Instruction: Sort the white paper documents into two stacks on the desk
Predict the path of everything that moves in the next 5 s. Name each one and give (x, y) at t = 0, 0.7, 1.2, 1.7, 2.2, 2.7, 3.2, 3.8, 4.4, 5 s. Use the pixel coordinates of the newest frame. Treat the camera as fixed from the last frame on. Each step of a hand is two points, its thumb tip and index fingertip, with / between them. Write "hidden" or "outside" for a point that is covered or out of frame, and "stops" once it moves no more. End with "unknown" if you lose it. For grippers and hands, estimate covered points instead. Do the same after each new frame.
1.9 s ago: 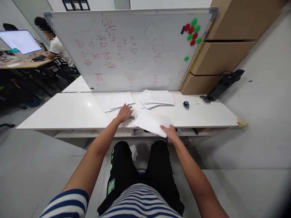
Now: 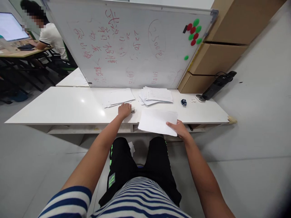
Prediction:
beige stapler: (131, 110) (131, 110) (124, 111) (121, 108) (121, 107) (120, 108) (119, 102) (116, 104) stops
white paper sheets: (158, 122) (157, 124) (126, 89) (117, 94) stops
white paper sheets: hidden hidden hidden (156, 94) (159, 94) (160, 96) (157, 89) (142, 102) (143, 108) (139, 104)
left hand: (130, 105)/(130, 105) (131, 105)/(131, 107) (126, 116)/(124, 111) (123, 114)/(122, 111) (122, 113)/(121, 111) (120, 113)/(119, 111) (126, 113)/(118, 105) (132, 106)/(130, 103) (133, 111)/(133, 112) (133, 110)/(132, 112)
right hand: (166, 122)/(167, 121) (165, 125)/(165, 124) (137, 93)/(137, 91) (140, 95)/(140, 90) (154, 99)/(154, 98) (156, 101)/(154, 98) (159, 96)/(160, 95) (154, 106)/(153, 104) (165, 98)/(163, 96) (162, 102)/(162, 94)

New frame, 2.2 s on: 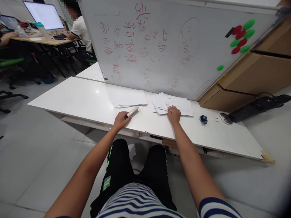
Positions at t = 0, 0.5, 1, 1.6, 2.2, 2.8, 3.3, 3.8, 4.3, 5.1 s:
white paper sheets: (176, 105) (176, 107) (176, 100) (156, 114) (155, 118) (151, 113) stops
creased white paper sheet: hidden hidden hidden hidden hidden (180, 104) (176, 104) stops
left hand: (131, 117)/(130, 115) (129, 117)/(128, 114) (136, 120)/(128, 109) (143, 114)/(142, 110) (144, 119)/(143, 120) (143, 118)/(142, 119) stops
right hand: (169, 109)/(169, 107) (170, 111)/(169, 107) (176, 108)/(177, 107) (169, 120)/(168, 116) (184, 112)/(180, 108) (178, 114)/(179, 105) (179, 114)/(177, 111) (175, 110)/(176, 111) (171, 109)/(172, 112) (169, 110)/(169, 109)

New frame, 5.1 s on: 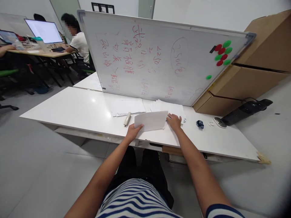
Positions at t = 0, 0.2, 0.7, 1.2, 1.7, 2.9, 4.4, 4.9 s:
beige stapler: (127, 119) (127, 119) (127, 119) (127, 119) (127, 119) (127, 119) (128, 116) (137, 127)
white paper sheets: (151, 121) (146, 115) (143, 114) (147, 116) (141, 115) (156, 119) (167, 131) (158, 138)
creased white paper sheet: (172, 110) (173, 111) (172, 110) (193, 108) (153, 120) (156, 120) hidden hidden
left hand: (142, 125)/(141, 125) (139, 122)/(138, 122) (138, 121)/(136, 121) (140, 122)/(138, 122) (139, 121)/(138, 120) (146, 122)/(144, 119) (131, 119)/(128, 116) (139, 127)/(139, 122)
right hand: (167, 117)/(167, 115) (167, 116)/(170, 113) (170, 115)/(169, 114) (190, 115)/(183, 111) (156, 122)/(149, 119) (167, 122)/(170, 120) (171, 137)/(173, 135) (165, 141)/(165, 139)

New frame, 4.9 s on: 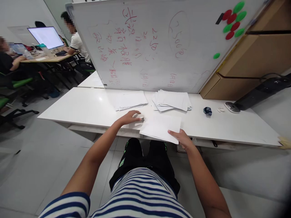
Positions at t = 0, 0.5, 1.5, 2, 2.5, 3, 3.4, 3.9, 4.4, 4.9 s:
beige stapler: (138, 118) (140, 117) (138, 118) (138, 118) (135, 118) (132, 118) (133, 118) (131, 120) (134, 120) (134, 120)
white paper sheets: (161, 128) (152, 127) (163, 136) (159, 139) (139, 103) (131, 100) stops
left hand: (141, 118)/(141, 113) (144, 112)/(144, 108) (142, 109)/(141, 106) (142, 110)/(141, 108) unknown
right hand: (168, 130)/(168, 128) (159, 130)/(159, 128) (172, 139)/(172, 135) (167, 142)/(166, 140) (148, 106)/(147, 104) (150, 98)/(154, 92) (163, 106)/(169, 100) (168, 104)/(168, 102) (166, 104)/(166, 104) (166, 104)/(166, 104)

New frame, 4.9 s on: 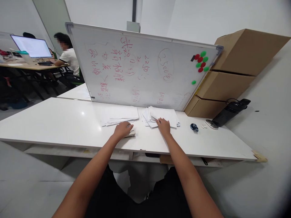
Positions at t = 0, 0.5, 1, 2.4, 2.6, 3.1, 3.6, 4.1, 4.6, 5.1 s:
white printed sheets with QR code: (164, 116) (163, 116) (163, 116) (158, 124) (161, 126) (163, 123) (158, 120) (151, 129) (151, 124) (162, 134)
left hand: (133, 125)/(131, 127) (133, 125)/(131, 127) (133, 125)/(131, 127) (133, 124)/(131, 126) (144, 122)/(142, 116) (150, 122)/(148, 119) (149, 125)/(145, 122) (147, 130)/(146, 127) (146, 129)/(145, 126) (140, 126)/(135, 121)
right hand: (157, 120)/(157, 120) (157, 120)/(158, 120) (158, 120)/(158, 120) (180, 118)/(179, 119) (180, 122)/(177, 120) (182, 121)/(177, 120) (167, 126)/(169, 123) (161, 130)/(159, 126) (169, 141)/(178, 132) (169, 147)/(170, 143)

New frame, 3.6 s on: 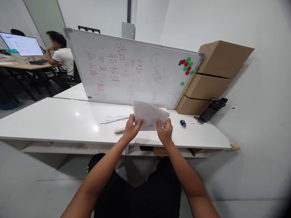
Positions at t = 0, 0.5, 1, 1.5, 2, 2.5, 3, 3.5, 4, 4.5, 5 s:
beige stapler: (120, 131) (120, 131) (120, 131) (120, 131) (125, 130) (126, 128) (126, 129) (125, 130) stops
white printed sheets with QR code: (150, 116) (144, 124) (143, 120) (154, 129) (146, 136) (141, 137) (140, 139) (143, 141) (154, 141) (145, 118) (116, 114)
left hand: (142, 120)/(138, 118) (141, 124)/(140, 122) (140, 123)/(139, 122) (134, 122)/(130, 118) (129, 123)/(126, 118) (128, 122)/(126, 119) (129, 124)/(128, 120) (128, 123)/(130, 121) (128, 123)/(130, 120) (130, 124)/(129, 122) (130, 125)/(129, 126)
right hand: (157, 121)/(159, 118) (153, 124)/(151, 121) (158, 133)/(167, 126) (160, 139)/(161, 136) (156, 141)/(155, 139) (150, 142)/(149, 140) (149, 142)/(148, 141) (152, 144)/(153, 142) (165, 144)/(165, 144) (154, 121)/(154, 119) (126, 116)/(129, 115)

